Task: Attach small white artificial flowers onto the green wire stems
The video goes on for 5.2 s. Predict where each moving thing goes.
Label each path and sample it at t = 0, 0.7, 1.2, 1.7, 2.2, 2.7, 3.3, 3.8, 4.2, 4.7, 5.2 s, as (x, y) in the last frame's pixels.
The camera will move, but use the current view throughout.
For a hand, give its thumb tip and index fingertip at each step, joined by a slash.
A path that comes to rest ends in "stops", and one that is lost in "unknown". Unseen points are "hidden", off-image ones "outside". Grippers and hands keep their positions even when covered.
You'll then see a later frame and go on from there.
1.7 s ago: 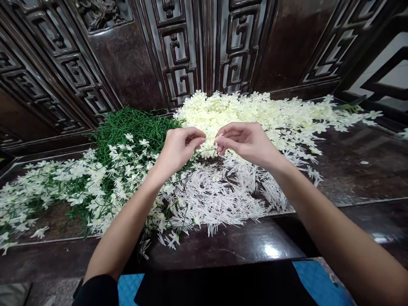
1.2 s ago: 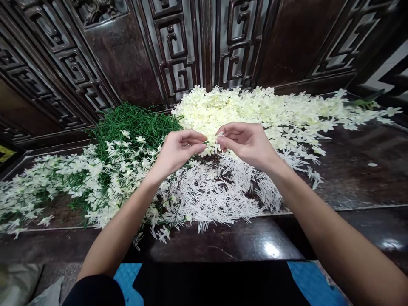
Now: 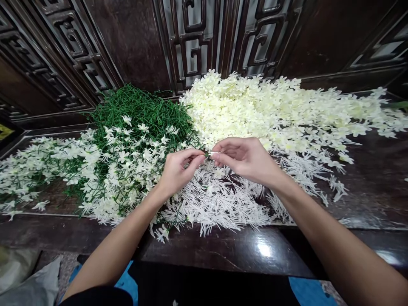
small white artificial flower: (213, 156) (212, 159) (211, 160) (209, 162) (210, 164) (190, 135) (155, 115) hidden hidden hidden hidden
green wire stem: (207, 156) (208, 158) (207, 160) (206, 161) (206, 164) (185, 144) hidden hidden hidden hidden hidden
left hand: (205, 158)/(210, 159) (206, 160)/(209, 163) (204, 161)/(209, 163) (203, 164)/(207, 167) (199, 164)/(208, 167) (191, 146)/(195, 145) (158, 130)/(116, 106) (195, 162)/(200, 145) (184, 145)/(183, 130) (163, 135)/(159, 126) (144, 130)/(133, 113)
right hand: (210, 160)/(209, 158) (210, 161)/(208, 166) (210, 161)/(208, 166) (214, 163)/(209, 170) (211, 168)/(208, 172) (224, 134)/(226, 138) (230, 158)/(217, 158) (217, 171)/(217, 169) (217, 168)/(212, 170) (212, 166)/(210, 167) (199, 177)/(195, 170)

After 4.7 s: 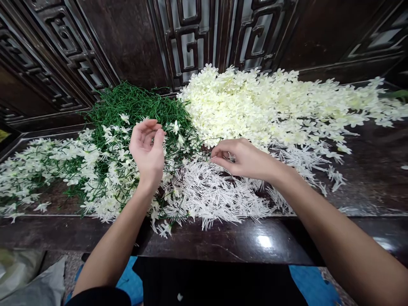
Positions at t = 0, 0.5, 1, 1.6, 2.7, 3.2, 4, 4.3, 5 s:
left hand: (162, 132)/(157, 122) (142, 127)/(130, 109) (184, 153)/(190, 143) (195, 151)/(198, 148) (189, 149)/(193, 145) (200, 163)/(204, 159) (203, 160)/(206, 153) (202, 161)/(205, 156) (207, 162)/(212, 153)
right hand: (211, 161)/(210, 162) (199, 173)/(195, 166) (204, 162)/(200, 154) (212, 148)/(205, 141) (215, 160)/(212, 158) (214, 164)/(201, 159) (215, 162)/(210, 163) (214, 157)/(212, 161) (209, 160)/(208, 166)

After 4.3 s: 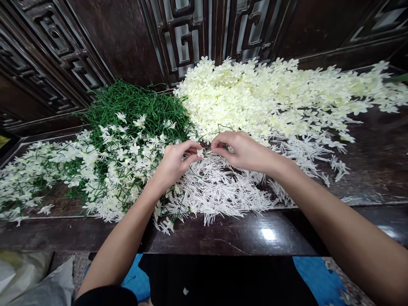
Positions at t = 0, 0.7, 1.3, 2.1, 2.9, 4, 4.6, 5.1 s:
small white artificial flower: (200, 153) (206, 153) (206, 149) (203, 147) (205, 146) (209, 148) (219, 137) (214, 143)
left hand: (202, 157)/(204, 151) (206, 157)/(211, 148) (206, 154)/(206, 150) (202, 151)/(203, 149) (205, 151)/(204, 146) (202, 152)/(202, 145) (194, 147)/(201, 144) (201, 148)/(204, 148)
right hand: (213, 152)/(211, 156) (209, 156)/(207, 161) (208, 152)/(209, 147) (202, 160)/(197, 138) (206, 149)/(205, 153) (204, 153)/(204, 153) (214, 143)/(213, 144) (210, 150)/(207, 151)

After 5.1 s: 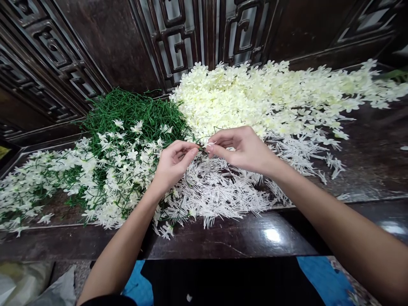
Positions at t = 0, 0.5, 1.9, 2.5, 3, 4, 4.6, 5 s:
small white artificial flower: (209, 146) (205, 149) (204, 156) (196, 142) hidden hidden hidden hidden
green wire stem: (201, 149) (200, 152) (201, 158) (194, 149) (163, 139) hidden hidden hidden
left hand: (198, 151)/(201, 151) (200, 154)/(204, 158) (200, 157)/(204, 165) (195, 147)/(200, 145) (173, 137)/(166, 127) (191, 163)/(200, 153) (194, 157)/(201, 153) (196, 155)/(200, 151)
right hand: (206, 153)/(203, 154) (206, 155)/(202, 157) (206, 160)/(200, 166) (203, 146)/(210, 146) (208, 162)/(204, 163) (216, 137)/(223, 134) (207, 160)/(207, 161) (210, 160)/(209, 161)

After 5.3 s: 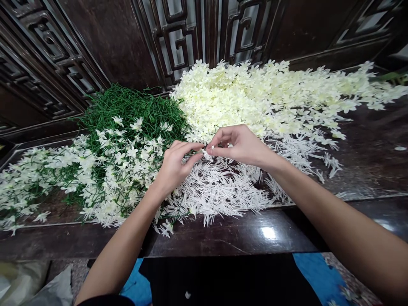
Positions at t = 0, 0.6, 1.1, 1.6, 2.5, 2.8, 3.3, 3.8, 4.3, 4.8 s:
small white artificial flower: (205, 153) (200, 151) (204, 149) (206, 154) (204, 152) (204, 152) (203, 153) (204, 151) (205, 149) (208, 145)
green wire stem: hidden hidden hidden hidden hidden hidden hidden hidden (197, 142) (201, 150)
left hand: (203, 156)/(205, 147) (198, 154)/(196, 157) (203, 155)/(205, 154) (206, 157)/(208, 153) (205, 157)/(206, 151) (201, 152)/(206, 150) (203, 154)/(207, 152) (202, 153)/(202, 147) (194, 146)/(193, 137) (206, 157)/(203, 151)
right hand: (207, 154)/(209, 150) (209, 156)/(212, 149) (205, 158)/(205, 155) (207, 159)/(211, 153) (205, 157)/(214, 147) (207, 156)/(216, 147) (204, 157)/(216, 149) (200, 161)/(199, 154) (201, 157)/(206, 157) (204, 151)/(207, 151)

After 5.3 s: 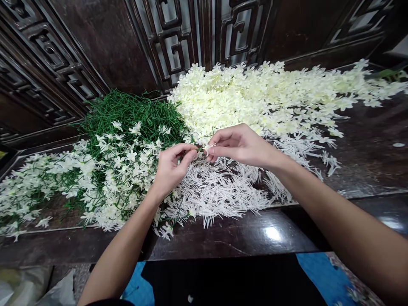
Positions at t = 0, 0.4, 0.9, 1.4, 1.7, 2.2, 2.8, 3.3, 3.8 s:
left hand: (197, 152)/(200, 151) (198, 153)/(202, 152) (201, 155)/(204, 156) (201, 156)/(203, 158) (200, 155)/(200, 150) (198, 153)/(202, 152) (199, 153)/(202, 158) stops
right hand: (204, 158)/(208, 157) (205, 159)/(208, 159) (204, 162)/(205, 162) (203, 162)/(203, 162) (202, 160)/(203, 161) (202, 158)/(204, 160) (204, 155)/(199, 161) stops

